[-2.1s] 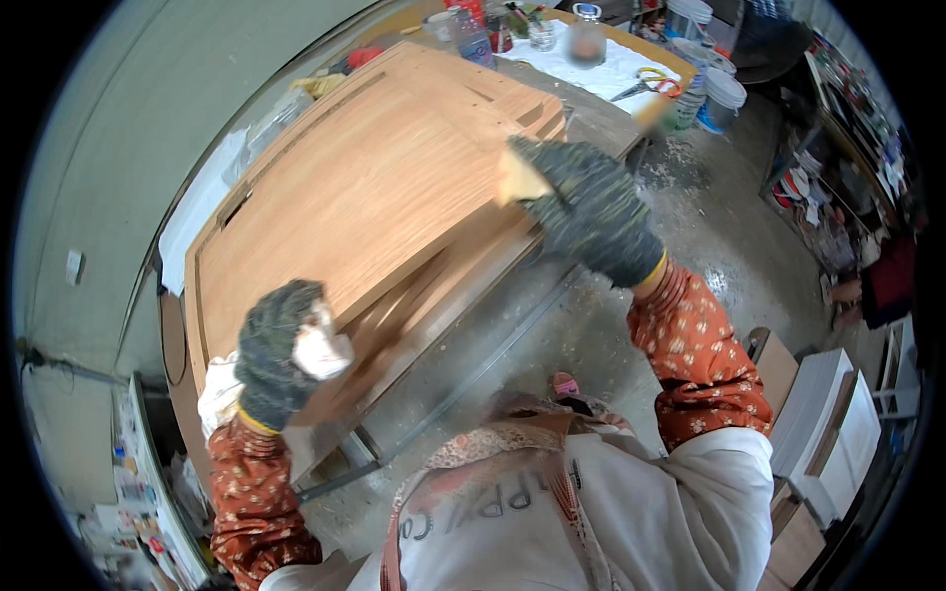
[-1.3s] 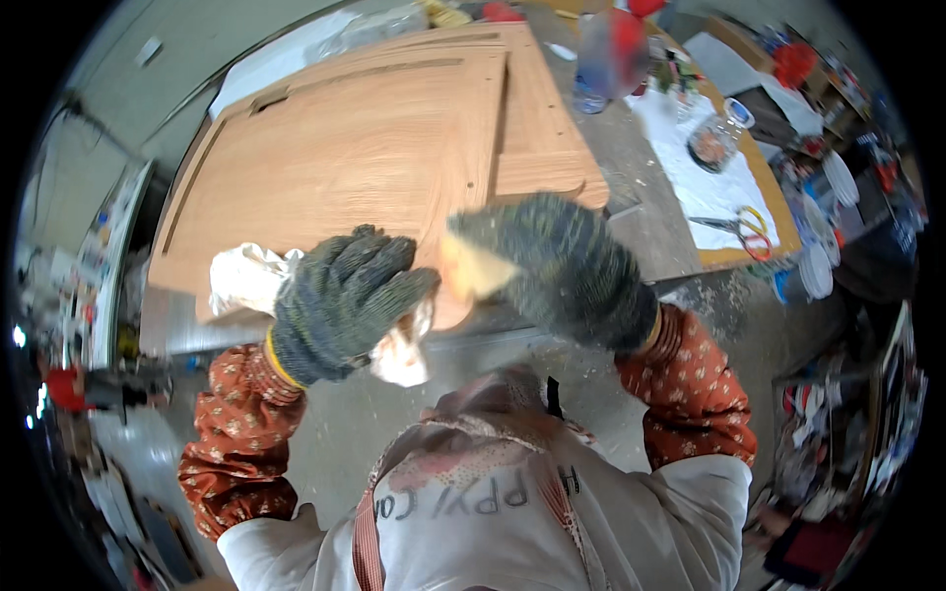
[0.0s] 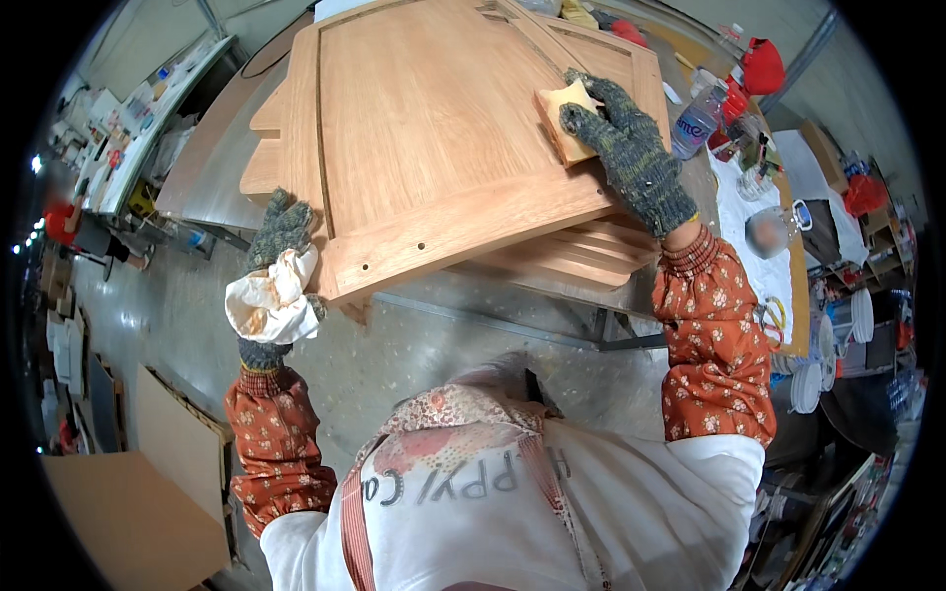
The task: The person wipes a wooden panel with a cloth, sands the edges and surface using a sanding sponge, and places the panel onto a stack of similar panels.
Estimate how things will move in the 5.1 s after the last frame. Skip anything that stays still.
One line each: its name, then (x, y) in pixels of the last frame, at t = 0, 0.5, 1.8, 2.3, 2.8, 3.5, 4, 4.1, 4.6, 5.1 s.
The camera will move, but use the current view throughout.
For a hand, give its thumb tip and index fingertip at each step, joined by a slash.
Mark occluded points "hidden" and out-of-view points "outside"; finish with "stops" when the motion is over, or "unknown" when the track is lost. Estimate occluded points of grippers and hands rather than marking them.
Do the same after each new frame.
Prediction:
grooved wooden panel with cutout: (436, 133) (460, 118) (500, 120) (490, 106) (458, 150) (408, 154) (392, 143) (393, 141) (397, 122) (396, 159)
stained white cloth: (273, 300) (291, 239) (392, 297) (501, 240) (357, 313) (288, 271) (297, 295) (318, 321) (436, 307) (258, 372)
yellow sanding sponge: (568, 121) (661, 201) (709, 207) (699, 201) (601, 260) (428, 323) (473, 257) (412, 325) (559, 55) (547, 136)
left hand: (297, 295)/(275, 269) (305, 244)/(304, 217) (431, 308)/(433, 241) (546, 242)/(567, 177) (394, 280)/(405, 244) (307, 243)/(310, 213) (321, 271)/(315, 223) (342, 306)/(340, 245) (414, 320)/(411, 259) (287, 329)/(278, 307)
right hand: (573, 134)/(558, 105) (650, 204)/(692, 167) (689, 230)/(702, 185) (691, 222)/(707, 180) (605, 278)/(623, 217) (451, 339)/(430, 294) (477, 302)/(455, 249) (453, 330)/(408, 278) (549, 46)/(559, 19) (546, 129)/(552, 75)

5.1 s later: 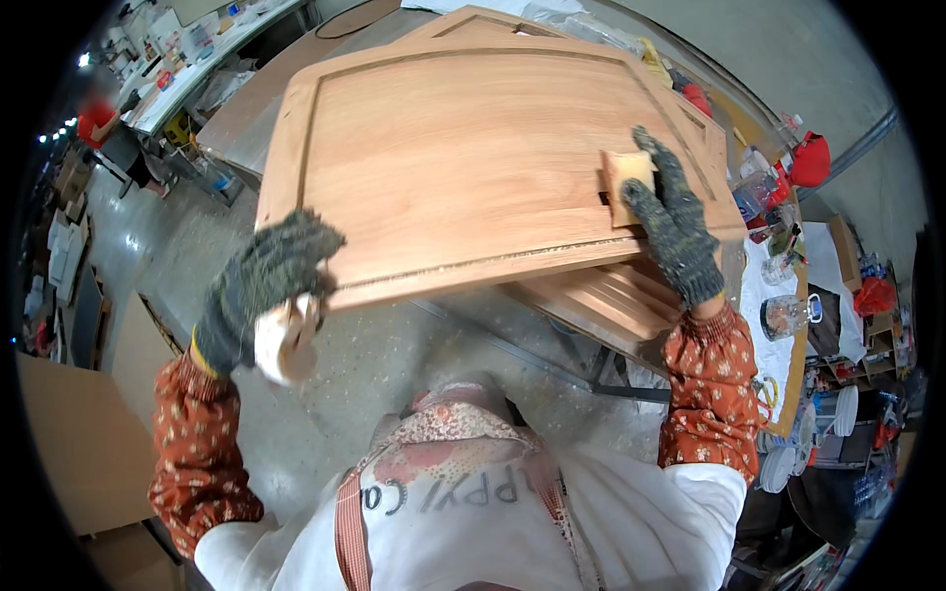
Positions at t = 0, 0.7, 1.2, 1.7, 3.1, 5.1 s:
grooved wooden panel with cutout: (473, 163) (553, 151) (541, 155) (591, 156) (561, 143) (503, 128)
stained white cloth: (288, 337) (265, 193) (225, 233) (325, 233) (354, 203) (302, 205)
yellow sanding sponge: (628, 186) (303, 201) (742, 283) (766, 298) (642, 198) (706, 204)
left hand: (329, 301)/(329, 276) (309, 184)/(295, 176) (269, 228)/(247, 193) (334, 194)/(342, 161) (394, 183)/(394, 159) (243, 175)/(241, 168)
right hand: (632, 181)/(646, 132) (321, 244)/(324, 209) (719, 293)/(740, 260) (759, 312)/(778, 285) (655, 223)/(643, 197) (712, 216)/(714, 172)

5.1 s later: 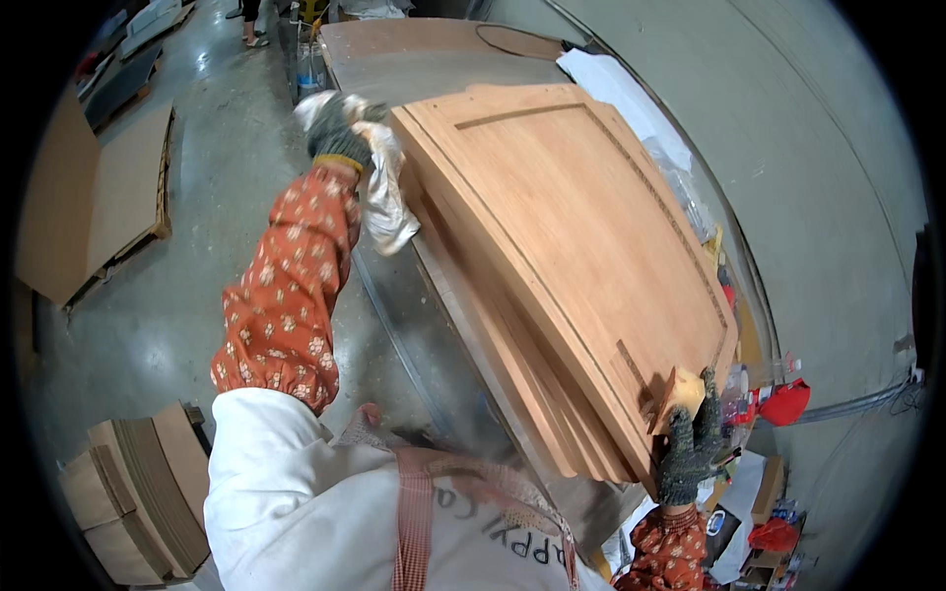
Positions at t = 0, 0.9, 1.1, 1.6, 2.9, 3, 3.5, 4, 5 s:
grooved wooden panel with cutout: (569, 236) (607, 268) (608, 261) (594, 251) (625, 291) stops
stained white cloth: (372, 165) (410, 138) (459, 147) (483, 151) (497, 138) (491, 134) (495, 132) (576, 283) (587, 296)
yellow sanding sponge: (678, 399) (673, 385) (628, 349) (637, 340) (659, 395) (630, 406) (658, 453) (693, 481) (629, 465)
left hand: (353, 101)/(355, 93) (519, 178)/(544, 149) (517, 187)/(547, 147) (517, 180)/(531, 144) (505, 159)/(519, 128) (506, 160)/(517, 128) (504, 156)/(516, 122) (590, 302)/(608, 270) (605, 320)/(620, 297)
right hand: (678, 410)/(701, 379) (670, 401)/(692, 364) (630, 367)/(638, 331) (630, 359)/(637, 324) (643, 413)/(640, 384) (638, 414)/(638, 386) (659, 460)/(670, 434) (685, 488)/(699, 466) (616, 478)/(642, 452)

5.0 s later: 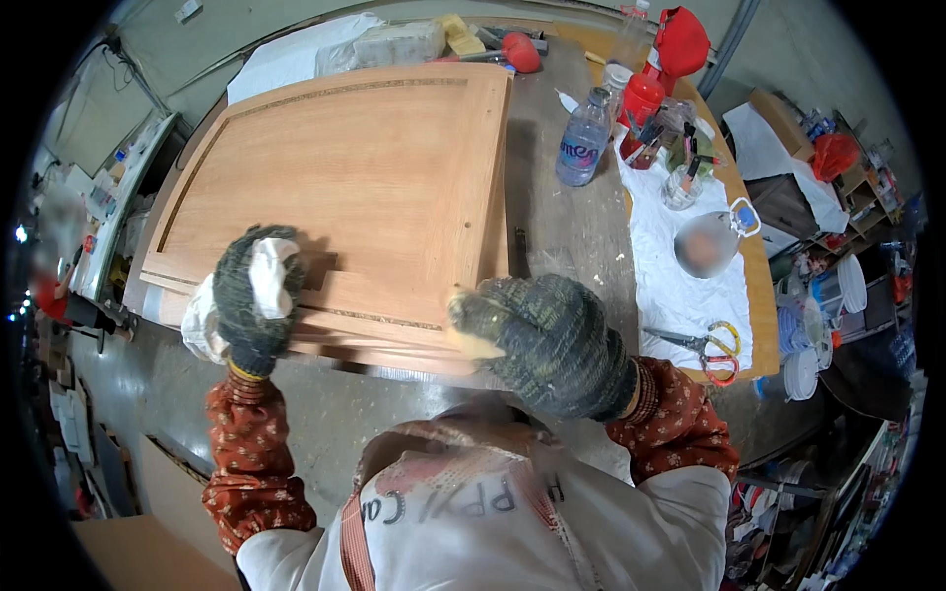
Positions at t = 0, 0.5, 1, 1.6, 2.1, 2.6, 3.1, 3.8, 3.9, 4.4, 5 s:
grooved wooden panel with cutout: (333, 192) (333, 192) (340, 196) (324, 211) (328, 200) (332, 209) (327, 213) (305, 198) (307, 196) (303, 286) (302, 299)
stained white cloth: (254, 288) (184, 307) (358, 364) (186, 388) (254, 387) (251, 405) (246, 395) (236, 377) (235, 382) (182, 470) (165, 484)
yellow sanding sponge: (470, 328) (520, 95) (452, 32) (468, 101) (292, 427) (300, 423) (520, 196) (514, 170) (513, 183) (382, 170) (586, 174)
left hand: (295, 269)/(287, 237) (139, 327)/(146, 274) (390, 355)/(368, 279) (254, 353)/(259, 316) (284, 371)/(268, 314) (272, 377)/(253, 333) (263, 378)/(237, 340) (390, 335)/(350, 278) (381, 351)/(342, 302) (264, 465)/(258, 425) (160, 459)/(139, 446)
right hand: (484, 349)/(459, 306) (505, 110)/(501, 81) (450, 46)/(440, 26) (490, 113)/(467, 85) (327, 428)/(287, 402) (333, 436)/(287, 419) (553, 196)/(542, 145) (531, 186)/(515, 144) (530, 203)/(506, 167) (420, 173)/(387, 140) (595, 184)/(595, 143)

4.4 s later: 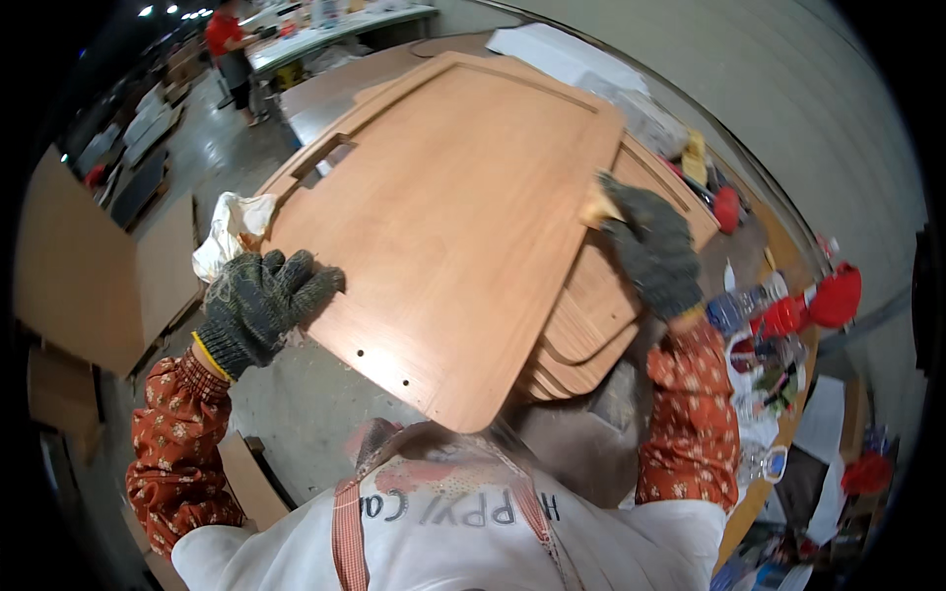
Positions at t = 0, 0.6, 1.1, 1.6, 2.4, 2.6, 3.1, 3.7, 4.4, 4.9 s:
grooved wooden panel with cutout: (451, 222) (418, 228) (453, 236) (466, 240) (441, 220) (421, 217) (396, 213) (409, 219) (421, 219) (417, 222)
stained white cloth: (234, 236) (197, 231) (216, 280) (249, 277) (333, 304) (329, 301) (326, 300) (325, 294) (323, 297) (317, 296)
yellow sanding sponge: (599, 205) (706, 332) (723, 378) (698, 426) stops
flat gray sanding block: (621, 393) (621, 393) hidden hidden (461, 161) (449, 210) (458, 130) (459, 190) (441, 125) (442, 192)
left hand: (299, 303)/(329, 273) (216, 213)/(210, 187) (227, 249)/(231, 241) (257, 261)/(264, 244) (345, 308)/(365, 305) (343, 305)/(362, 301) (334, 314)/(359, 302) (332, 298)/(359, 296) (334, 295)/(358, 292) (332, 299)/(350, 291)
right hand: (613, 230)/(613, 189) (706, 344)/(728, 316) (714, 386)/(742, 374) (620, 409)/(651, 376) (462, 203)/(429, 162) (430, 228)/(415, 203) (481, 166)/(424, 149) (473, 213)/(418, 182) (461, 158)/(416, 122) (431, 215)/(402, 188)

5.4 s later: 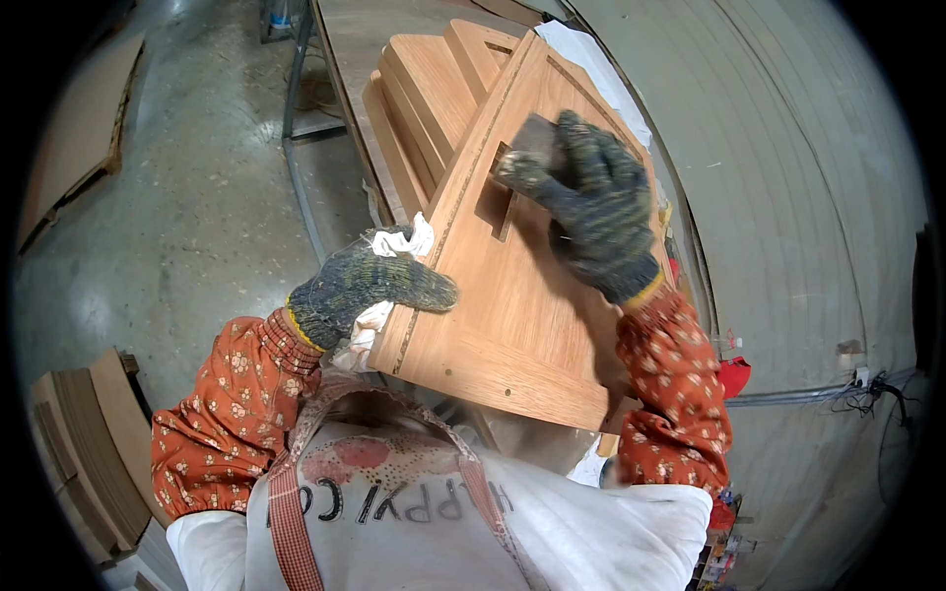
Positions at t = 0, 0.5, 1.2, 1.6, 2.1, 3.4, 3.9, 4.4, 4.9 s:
grooved wooden panel with cutout: (535, 244) (531, 239) (546, 231) (563, 250) (559, 255) (504, 261) (453, 230) (507, 254) (540, 256)
stained white cloth: (384, 281) (378, 276) (391, 280) (419, 295) (405, 292) (287, 193) (213, 161) (300, 193) (372, 271)
yellow sanding sponge: hidden hidden hidden hidden hidden hidden (610, 435) (694, 398) (545, 184)
flat gray sanding block: (537, 151) (520, 188) (524, 242) (546, 257) (555, 223) (623, 456) hidden hidden hidden
left hand: (413, 295)/(439, 297) (404, 284)/(429, 290) (419, 291)/(447, 296) (441, 326)/(468, 317) (428, 335)/(459, 306) (290, 227)/(304, 241) (279, 179)/(292, 188) (298, 234)/(313, 236) (392, 287)/(415, 286)
right hand: (561, 202)/(534, 162) (551, 235)/(524, 190) (500, 305)/(534, 228) (519, 308)/(554, 236) (525, 286)/(563, 216) (607, 446)/(637, 450) (621, 436)/(635, 433) (673, 403)/(700, 394) (549, 207)/(553, 170)

